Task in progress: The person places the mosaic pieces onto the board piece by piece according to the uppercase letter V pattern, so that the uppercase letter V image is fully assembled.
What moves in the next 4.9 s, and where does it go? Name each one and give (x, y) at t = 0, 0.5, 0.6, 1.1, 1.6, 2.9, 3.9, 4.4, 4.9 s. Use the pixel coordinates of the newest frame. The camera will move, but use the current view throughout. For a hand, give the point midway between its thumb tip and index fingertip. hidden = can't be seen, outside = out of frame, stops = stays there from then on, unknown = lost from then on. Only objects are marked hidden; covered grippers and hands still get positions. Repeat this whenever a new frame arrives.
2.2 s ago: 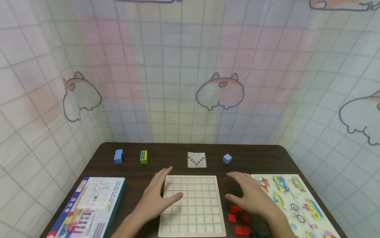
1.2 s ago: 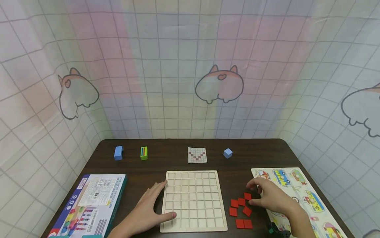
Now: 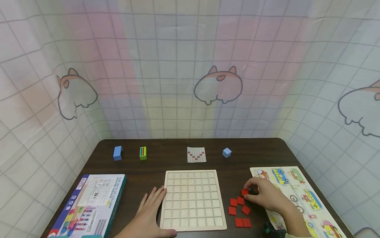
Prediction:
red square mosaic tile: (245, 192) (231, 192) (227, 194) (213, 200) (200, 209) (191, 212) stops
right hand: (241, 191) (227, 191) (224, 192) (211, 197) (198, 206) (191, 209) (207, 198) (226, 190) (234, 194)

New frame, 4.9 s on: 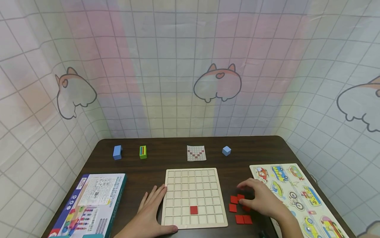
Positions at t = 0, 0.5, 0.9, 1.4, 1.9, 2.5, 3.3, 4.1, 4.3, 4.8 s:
red square mosaic tile: (240, 197) (240, 197) (241, 195) (236, 192) (227, 194) (214, 196) (197, 201) (186, 202) stops
right hand: (234, 191) (235, 194) (236, 193) (231, 189) (222, 191) (211, 194) (196, 198) (184, 200) stops

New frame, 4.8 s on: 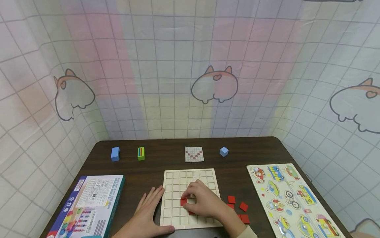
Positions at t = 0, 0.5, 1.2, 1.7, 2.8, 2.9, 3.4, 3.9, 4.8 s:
red square mosaic tile: (232, 200) (232, 200) (232, 200) (232, 200) (237, 195) (238, 194) (237, 190) (230, 190) (208, 191)
right hand: (182, 200) (194, 194) (215, 187) (221, 191) (233, 193) (234, 193) (232, 188) (226, 187) (205, 188)

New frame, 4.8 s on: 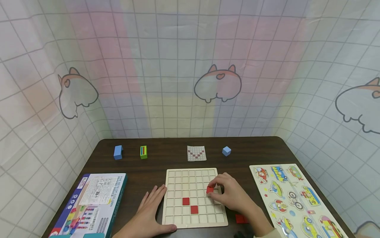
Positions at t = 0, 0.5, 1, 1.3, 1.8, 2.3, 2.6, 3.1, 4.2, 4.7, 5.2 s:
red square mosaic tile: (210, 190) (197, 193) (186, 193) (181, 194) stops
right hand: (207, 187) (196, 190) (185, 191) (180, 192) (177, 192) (178, 191) (181, 190) (195, 192) (221, 197) (226, 200) (231, 201)

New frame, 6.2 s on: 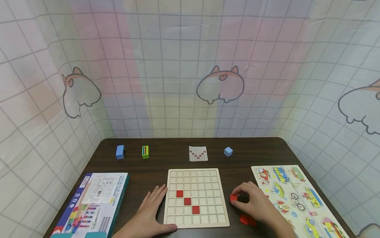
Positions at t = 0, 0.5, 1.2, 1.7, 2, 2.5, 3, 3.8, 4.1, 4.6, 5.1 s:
red square mosaic tile: (233, 198) (224, 193) (208, 190) (196, 189) (189, 189) (181, 189) (174, 188) stops
right hand: (228, 195) (220, 190) (205, 188) (194, 187) (188, 187) (180, 187) (173, 186) (172, 184) (172, 184) (181, 183) (187, 188)

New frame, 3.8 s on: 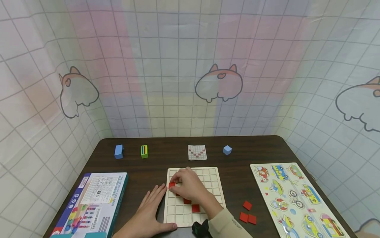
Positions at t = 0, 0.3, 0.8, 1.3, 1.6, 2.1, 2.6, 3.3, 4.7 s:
right hand: (171, 183) (171, 183) (181, 182) (187, 187) (193, 189) (203, 193) (213, 194) (225, 201) (237, 213)

